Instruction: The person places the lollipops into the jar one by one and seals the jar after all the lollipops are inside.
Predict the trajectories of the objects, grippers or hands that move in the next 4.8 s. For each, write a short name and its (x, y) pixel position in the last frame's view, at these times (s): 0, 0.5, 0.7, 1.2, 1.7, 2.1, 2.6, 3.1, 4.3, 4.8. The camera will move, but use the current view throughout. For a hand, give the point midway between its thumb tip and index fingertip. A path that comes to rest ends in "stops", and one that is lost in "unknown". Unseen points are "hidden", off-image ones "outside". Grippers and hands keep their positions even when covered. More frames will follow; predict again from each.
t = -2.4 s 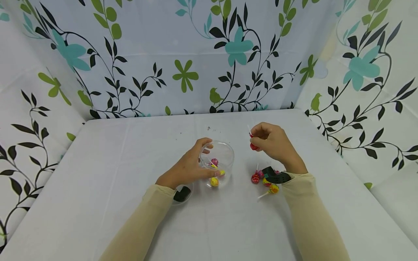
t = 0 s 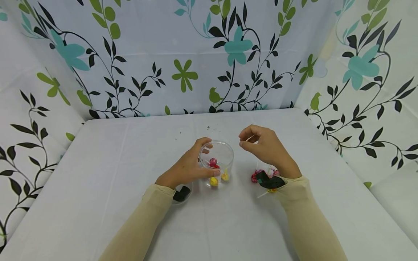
yellow lollipop: (267, 180) (267, 180) (267, 180) (267, 180) (267, 180) (267, 180) (268, 182) (263, 171) (247, 150) (236, 151)
right hand: (237, 141) (251, 137) (255, 138) (262, 148) (264, 160) (263, 163) (259, 164) (260, 155) (251, 134) (242, 136)

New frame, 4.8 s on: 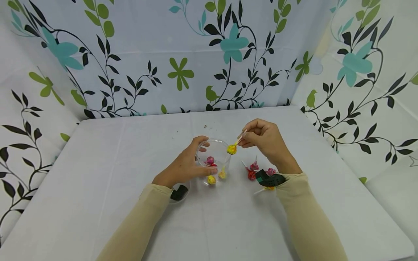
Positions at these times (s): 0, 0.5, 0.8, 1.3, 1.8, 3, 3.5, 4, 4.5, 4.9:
yellow lollipop: (233, 149) (226, 152) (216, 167) hidden hidden hidden hidden hidden hidden hidden
pink lollipop: (254, 167) (254, 167) (254, 167) (254, 167) (254, 167) (254, 167) (254, 165) (253, 162) (252, 157) (250, 152)
right hand: (239, 134) (232, 138) (235, 137) (241, 143) (249, 150) (252, 152) (254, 150) (254, 147) (255, 142) (255, 137)

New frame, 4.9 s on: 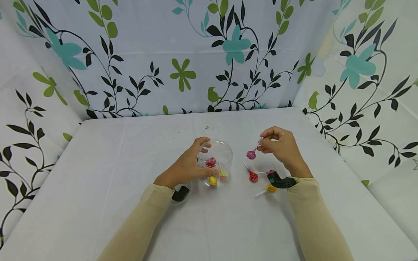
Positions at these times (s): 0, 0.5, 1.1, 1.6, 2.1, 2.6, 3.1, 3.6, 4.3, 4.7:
pink lollipop: (251, 154) (247, 149) (237, 148) (227, 152) (221, 164) stops
right hand: (257, 139) (255, 134) (246, 134) (237, 138) (236, 140) (246, 145) (260, 151) (262, 163) (262, 174) (263, 170)

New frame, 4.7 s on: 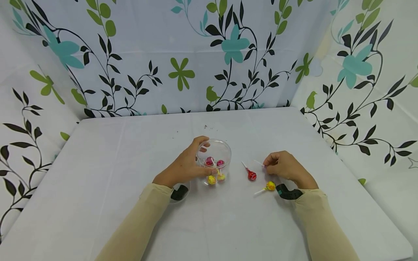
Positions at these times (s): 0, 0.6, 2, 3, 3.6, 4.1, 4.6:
pink lollipop: (266, 166) (259, 155) (232, 147) (223, 169) stops
right hand: (261, 169) (255, 157) (228, 144) (221, 144) (230, 148) (239, 161) (242, 172)

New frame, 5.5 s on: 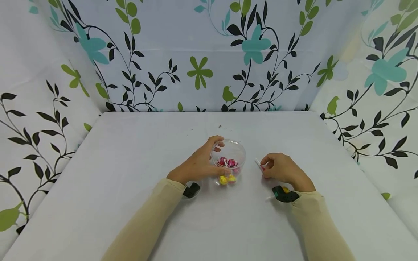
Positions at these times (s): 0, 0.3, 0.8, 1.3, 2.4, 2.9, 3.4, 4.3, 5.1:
red lollipop: (263, 169) (264, 164) (266, 160) (266, 157) (264, 149) (258, 145) (251, 146) (231, 163) (231, 163)
right hand: (258, 170) (259, 166) (260, 161) (260, 157) (258, 148) (253, 144) (245, 144) (244, 146) (264, 160)

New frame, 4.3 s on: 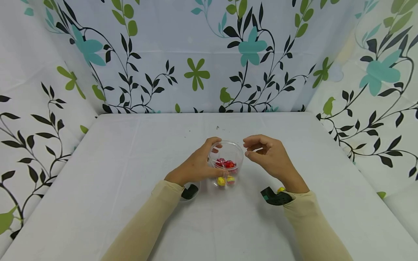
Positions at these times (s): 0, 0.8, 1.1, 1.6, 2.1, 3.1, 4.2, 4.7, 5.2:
yellow lollipop: (281, 190) (281, 190) (281, 190) (281, 193) (280, 192) (272, 173) (251, 153) (244, 152) (227, 166)
right hand: (241, 147) (261, 161) (267, 172) (274, 191) (274, 192) (267, 174) (246, 154) (239, 152) (236, 150)

